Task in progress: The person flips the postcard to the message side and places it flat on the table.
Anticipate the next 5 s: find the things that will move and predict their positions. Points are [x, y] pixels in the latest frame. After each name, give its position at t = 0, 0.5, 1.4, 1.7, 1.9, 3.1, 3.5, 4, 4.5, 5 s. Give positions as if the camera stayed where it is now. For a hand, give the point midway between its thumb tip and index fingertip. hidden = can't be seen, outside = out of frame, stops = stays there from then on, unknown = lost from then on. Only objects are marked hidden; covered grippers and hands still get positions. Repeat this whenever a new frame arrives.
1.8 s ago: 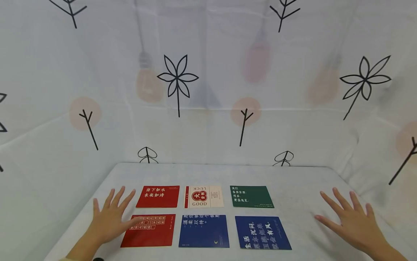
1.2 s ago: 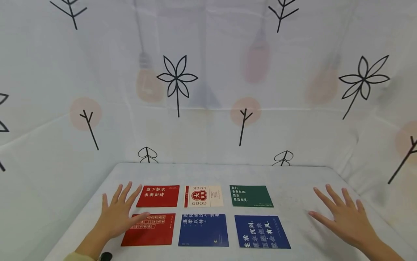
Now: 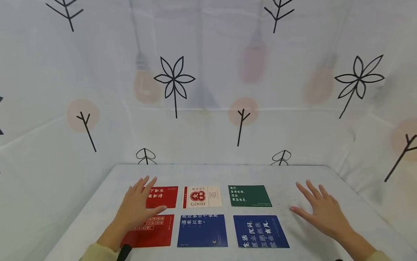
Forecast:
left hand: [166, 194] [176, 191] [191, 187] [199, 187] [202, 187] [223, 189] [229, 190] [235, 190] [238, 192] [241, 192]
right hand: [301, 196] [296, 194] [287, 194] [285, 192] [284, 192] [273, 192] [271, 192] stops

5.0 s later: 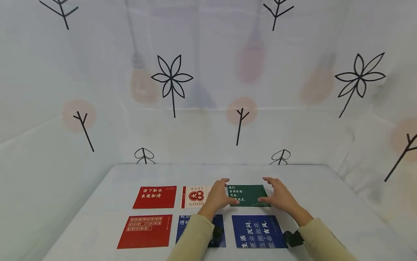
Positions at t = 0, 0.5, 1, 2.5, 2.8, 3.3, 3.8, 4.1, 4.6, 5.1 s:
green postcard with white back: [248, 196] [248, 196] [248, 196] [248, 194] [248, 194] [249, 191] [249, 189] [249, 187] stops
right hand: [267, 191] [267, 192] [269, 196] [270, 192] [271, 191] [276, 193] [275, 190] [275, 187] stops

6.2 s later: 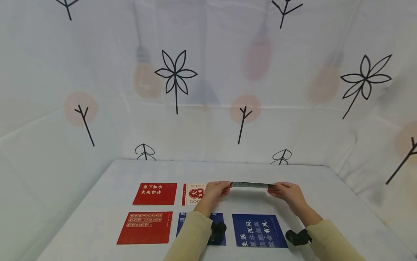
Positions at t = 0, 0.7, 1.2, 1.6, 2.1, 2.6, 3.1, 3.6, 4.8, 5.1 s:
green postcard with white back: [251, 185] [250, 187] [251, 188] [251, 189] [251, 189] [251, 191] [251, 192] [250, 194] stops
left hand: [236, 184] [236, 185] [237, 186] [236, 187] [237, 188] [237, 190] [237, 193] stops
right hand: [279, 185] [278, 187] [278, 188] [278, 188] [278, 188] [277, 190] [277, 192] [275, 194] [274, 199] [274, 199]

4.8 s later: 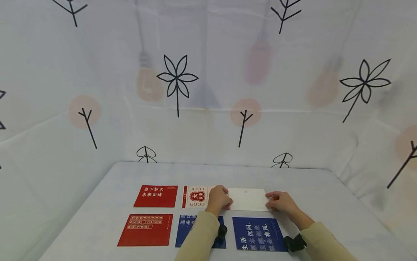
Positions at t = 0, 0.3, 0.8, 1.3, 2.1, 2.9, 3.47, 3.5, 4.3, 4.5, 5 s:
left hand: [236, 199] [236, 198] [238, 199] [240, 204] [240, 212] [243, 223] [243, 228] stops
right hand: [274, 202] [275, 202] [276, 201] [276, 203] [275, 211] [278, 222] [282, 229] stops

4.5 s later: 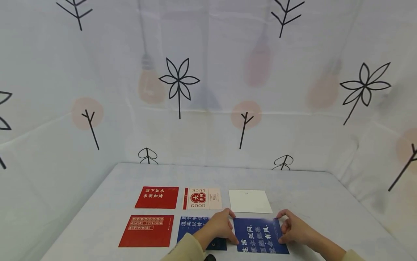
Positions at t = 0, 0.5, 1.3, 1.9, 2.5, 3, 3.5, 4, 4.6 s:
blue postcard with large lettering and white back: [259, 236] [259, 233] [258, 222] [259, 218] [262, 223] [260, 225] [259, 230] [259, 233] [259, 234]
left hand: [243, 231] [242, 229] [242, 223] [243, 218] [245, 221] [242, 220] [241, 228] stops
right hand: [286, 231] [285, 230] [287, 220] [289, 219] [289, 222] [287, 223] [285, 226] [285, 229] [285, 232]

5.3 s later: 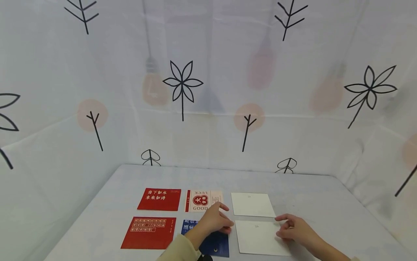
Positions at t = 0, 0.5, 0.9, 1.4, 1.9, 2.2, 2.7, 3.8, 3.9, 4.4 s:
left hand: [238, 219] [229, 214] [226, 213] [218, 209] [208, 207] [203, 205] [198, 200] [195, 200] stops
right hand: [283, 228] [274, 224] [266, 221] [256, 218] [245, 213] [239, 211] [235, 206] [228, 197] stops

